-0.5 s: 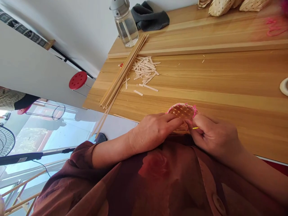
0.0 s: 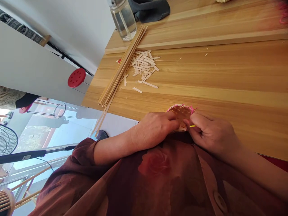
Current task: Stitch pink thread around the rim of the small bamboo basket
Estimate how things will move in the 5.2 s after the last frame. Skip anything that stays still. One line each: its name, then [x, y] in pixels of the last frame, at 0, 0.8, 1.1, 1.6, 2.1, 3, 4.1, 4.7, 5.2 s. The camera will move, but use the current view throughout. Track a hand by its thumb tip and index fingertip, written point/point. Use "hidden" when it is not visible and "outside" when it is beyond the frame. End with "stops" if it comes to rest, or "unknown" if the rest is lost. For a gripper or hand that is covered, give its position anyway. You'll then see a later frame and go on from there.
yellow plastic needle: [193, 126] [195, 121] [193, 125] [194, 124] [190, 128] [195, 121] stops
pink thread: [192, 110] [198, 103] [198, 105] [197, 106] [193, 108] stops
long thin bamboo strip: [140, 120] [169, 125] [174, 127] [170, 129] [167, 130] [171, 126] [178, 137] [180, 134] [182, 137]
left hand: [175, 129]/[176, 131] [175, 131]/[184, 109] [168, 123]/[181, 112] [180, 128]/[183, 119] [178, 118]/[171, 117] [163, 109]/[162, 112] [173, 132]/[167, 131] [172, 131]/[169, 130] [172, 132]/[174, 127]
right hand: [189, 122]/[195, 131] [197, 119]/[202, 129] [199, 120]/[199, 130] [197, 121]/[200, 132] [195, 124]/[196, 133] [192, 120]/[201, 129] [190, 120]/[202, 128] [190, 119]/[204, 128] [189, 121]/[202, 130]

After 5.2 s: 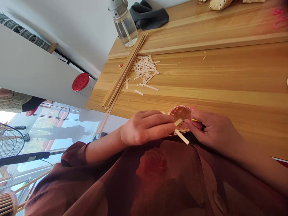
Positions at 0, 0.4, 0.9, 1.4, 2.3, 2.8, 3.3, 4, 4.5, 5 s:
long thin bamboo strip: [181, 136] [183, 137] [180, 137] [182, 135] hidden hidden hidden hidden [172, 136] [171, 136]
left hand: [171, 132]/[173, 126] [178, 133]/[181, 128] [176, 132]/[178, 128] [175, 132]/[175, 128] [176, 126]/[173, 130] [179, 128]/[180, 129] [180, 132]/[181, 130] [175, 132]/[179, 127] [166, 124]/[176, 111] [177, 133]/[181, 128]
right hand: [189, 122]/[201, 130] [188, 123]/[194, 130] [187, 123]/[199, 130] [187, 122]/[191, 128] [186, 122]/[196, 128] [186, 121]/[198, 130] [185, 122]/[195, 129] [186, 122]/[194, 130] [188, 123]/[199, 131] [189, 121]/[197, 128]

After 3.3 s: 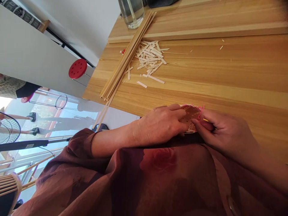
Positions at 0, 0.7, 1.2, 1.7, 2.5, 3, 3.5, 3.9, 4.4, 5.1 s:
long thin bamboo strip: hidden hidden [177, 134] [177, 135] hidden hidden hidden [130, 98] [136, 92] [157, 91]
left hand: [188, 131]/[187, 129] [181, 131]/[186, 125] [172, 122]/[186, 108] [184, 132]/[188, 127] [178, 129]/[174, 132] [173, 132]/[171, 129] [174, 130]/[169, 128] [172, 128]/[185, 123] [177, 122]/[176, 119] [189, 130]/[197, 128]
right hand: [194, 121]/[204, 129] [194, 121]/[202, 130] [197, 122]/[209, 132] [197, 120]/[205, 128] [198, 120]/[207, 129] [198, 119]/[210, 129] [197, 119]/[209, 128] [198, 120]/[208, 129] [200, 121]/[213, 131] [199, 121]/[204, 128]

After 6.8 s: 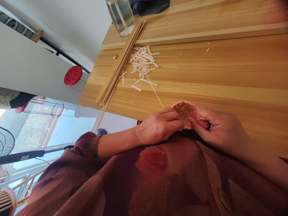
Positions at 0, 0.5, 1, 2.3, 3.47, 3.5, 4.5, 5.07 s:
small woven bamboo basket: [185, 114] [190, 114] [190, 112] [189, 96] [181, 89] [181, 88] [190, 93] [196, 112]
yellow plastic needle: [202, 119] [198, 133] [203, 140] hidden [191, 103] [191, 104] [189, 99] [211, 101]
pink thread: [196, 109] [200, 114] [199, 116] hidden [186, 119] [186, 119] [194, 120] [195, 108]
long thin bamboo strip: [155, 92] [158, 67] [158, 85] [145, 83] [142, 86] [141, 89] [120, 51] [176, 48]
left hand: [182, 128]/[185, 128] [185, 134]/[186, 132] [186, 124]/[181, 126] [190, 106]/[188, 105] [187, 101]/[181, 101] [187, 101]/[182, 101] [186, 116]/[187, 111] [190, 131]/[187, 128]
right hand: [192, 118]/[208, 128] [203, 124]/[205, 135] [195, 127]/[203, 139] [177, 123]/[171, 128] [198, 109]/[195, 111] [198, 109]/[195, 112] [194, 114]/[194, 115] [211, 101]/[208, 105]

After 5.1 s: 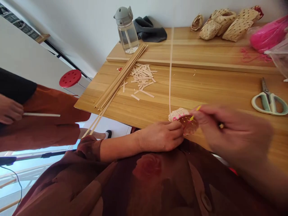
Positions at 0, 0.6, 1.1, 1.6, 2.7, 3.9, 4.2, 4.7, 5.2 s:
small woven bamboo basket: [184, 122] [180, 137] [179, 139] [179, 138] [180, 130] [179, 108] [179, 110] [183, 110] [184, 105]
yellow plastic needle: [195, 113] [189, 123] [185, 130] [192, 125] [192, 153] [186, 137] [190, 137] [179, 138] [174, 131]
pink thread: [184, 118] [184, 132] [184, 142] [181, 142] [183, 123] [190, 113] [189, 114] [190, 109] [190, 104]
long thin bamboo strip: [171, 72] [153, 97] [157, 98] [157, 98] [154, 97] [135, 87] [139, 94] [129, 117] [127, 117]
left hand: [180, 138]/[178, 136] [177, 140]/[175, 140] [177, 142]/[178, 142] [175, 140]/[176, 140] [177, 130]/[177, 133] [171, 115]/[173, 116] [177, 120]/[172, 119] [182, 115]/[178, 116] [186, 111]/[179, 112]

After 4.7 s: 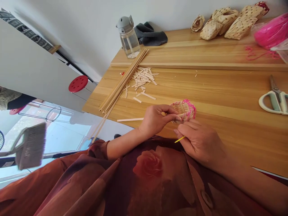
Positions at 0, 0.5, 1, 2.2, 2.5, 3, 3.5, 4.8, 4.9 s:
small woven bamboo basket: [183, 112] [184, 106] [168, 94] [176, 96] [183, 97] [189, 103] [182, 104] [191, 131] [193, 131]
yellow plastic needle: [180, 139] [175, 133] hidden [179, 113] [182, 117] [179, 114] [177, 112] [195, 118] [199, 116]
pink thread: [190, 110] [191, 105] [187, 126] [175, 126] [177, 129] [177, 129] [176, 129] [188, 127] [189, 127]
long thin bamboo strip: [130, 119] [129, 119] [127, 119] [130, 119] [121, 113] [118, 117] [117, 116] [133, 113] [133, 113]
left hand: [182, 117]/[179, 118] [186, 113]/[180, 113] [168, 99]/[166, 101] [178, 108]/[174, 110] [177, 114]/[178, 114] [178, 123]/[181, 124] [177, 119]/[177, 119] [188, 144]/[182, 142] [187, 143]/[182, 141]
right hand: [178, 130]/[183, 139] [177, 122]/[174, 126] [204, 131]/[197, 117] [178, 119]/[176, 127] [180, 119]/[177, 128] [183, 122]/[188, 134] [180, 123]/[179, 128] [196, 117]/[192, 115] [197, 116]/[194, 115]

